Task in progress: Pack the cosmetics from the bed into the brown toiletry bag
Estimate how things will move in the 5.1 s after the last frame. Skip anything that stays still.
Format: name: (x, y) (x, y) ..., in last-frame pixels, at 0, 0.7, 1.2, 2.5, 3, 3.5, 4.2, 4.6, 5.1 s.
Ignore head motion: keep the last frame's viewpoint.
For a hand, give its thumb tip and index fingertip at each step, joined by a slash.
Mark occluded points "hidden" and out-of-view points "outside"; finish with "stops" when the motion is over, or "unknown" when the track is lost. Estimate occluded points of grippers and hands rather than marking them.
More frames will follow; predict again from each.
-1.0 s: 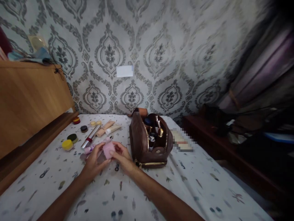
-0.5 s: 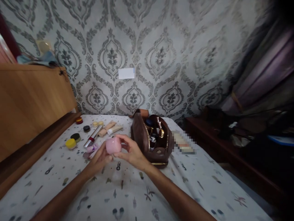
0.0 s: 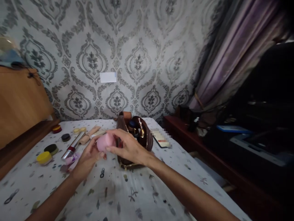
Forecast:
pink round jar: (105, 142) (130, 110) hidden hidden hidden (131, 130) stops
left hand: (105, 151)/(104, 138) (108, 150)/(106, 147) (110, 151)/(109, 149) (114, 155)/(115, 154) (114, 157)/(115, 157) stops
right hand: (105, 150)/(105, 133) (131, 113)/(131, 105) (130, 125)/(127, 122) (132, 133)/(127, 130) (130, 133)/(126, 130) (132, 125)/(127, 125) (116, 130)/(118, 133) (94, 162)/(99, 163) (103, 153)/(101, 156)

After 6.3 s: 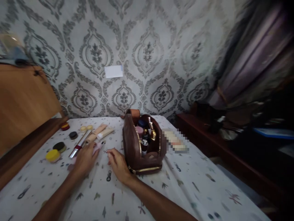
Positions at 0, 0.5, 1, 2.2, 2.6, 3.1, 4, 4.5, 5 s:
small black-lidded jar: (73, 135) (73, 135) (73, 135) (73, 135) (73, 135) (73, 135) (73, 135) (71, 138) (68, 139)
left hand: (97, 148)/(97, 146) (96, 154)/(96, 149) (93, 155)/(88, 155) (80, 164)/(76, 162) (63, 144)/(66, 145) (62, 148)/(57, 143) (67, 142)/(64, 139) (74, 137)/(73, 135) (66, 126)/(64, 122)
right hand: (109, 154)/(105, 155) (107, 154)/(104, 156) (105, 154)/(104, 159) (105, 155)/(104, 159) (104, 155)/(104, 160) stops

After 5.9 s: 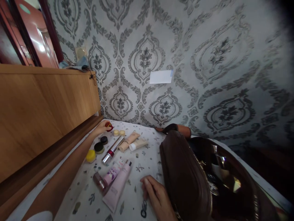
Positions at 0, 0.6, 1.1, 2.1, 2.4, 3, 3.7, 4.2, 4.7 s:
red jar with gold lid: hidden (129, 156) (138, 185) (138, 189) (138, 190) (139, 190) (140, 190) (143, 197) (147, 204)
right hand: (144, 179)/(141, 188) (141, 177)/(138, 176) (143, 176)/(137, 181) (142, 189)/(141, 181) (141, 190)/(140, 181) (144, 189)/(141, 187) (148, 184)/(137, 189) unknown

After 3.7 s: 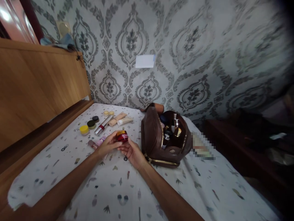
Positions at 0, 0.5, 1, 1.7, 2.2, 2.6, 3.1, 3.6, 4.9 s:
red jar with gold lid: (122, 136) (124, 140) (126, 143) (124, 144) (124, 143) (125, 141) (125, 142) (180, 118) hidden

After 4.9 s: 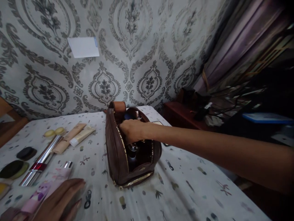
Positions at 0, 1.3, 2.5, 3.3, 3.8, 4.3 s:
jar with yellow lid: (3, 189) (3, 189) outside outside (69, 191) (74, 183)
left hand: (73, 203)/(83, 184) (71, 201)/(82, 190) outside outside (61, 203)/(69, 176) (67, 200)/(68, 173)
right hand: (128, 142)/(125, 136) outside outside outside outside/(61, 190) (59, 199)/(69, 189)

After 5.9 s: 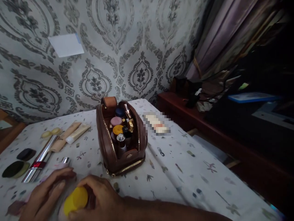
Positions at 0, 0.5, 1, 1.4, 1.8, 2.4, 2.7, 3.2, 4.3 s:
jar with yellow lid: (74, 203) (99, 173) (130, 136) (124, 143) (124, 145) (113, 119) (115, 121) (117, 122) (74, 138)
brown toiletry bag: (121, 139) (121, 139) (121, 137) (119, 137) (117, 135) (120, 139) (119, 140) (118, 140) (78, 154)
left hand: (62, 181)/(71, 170) (110, 171)/(117, 150) (119, 180)/(128, 162) (119, 181)/(127, 160) (118, 184)/(127, 162) (119, 182)/(129, 163) (119, 181)/(129, 162) (121, 180)/(129, 162) (70, 192)/(83, 177)

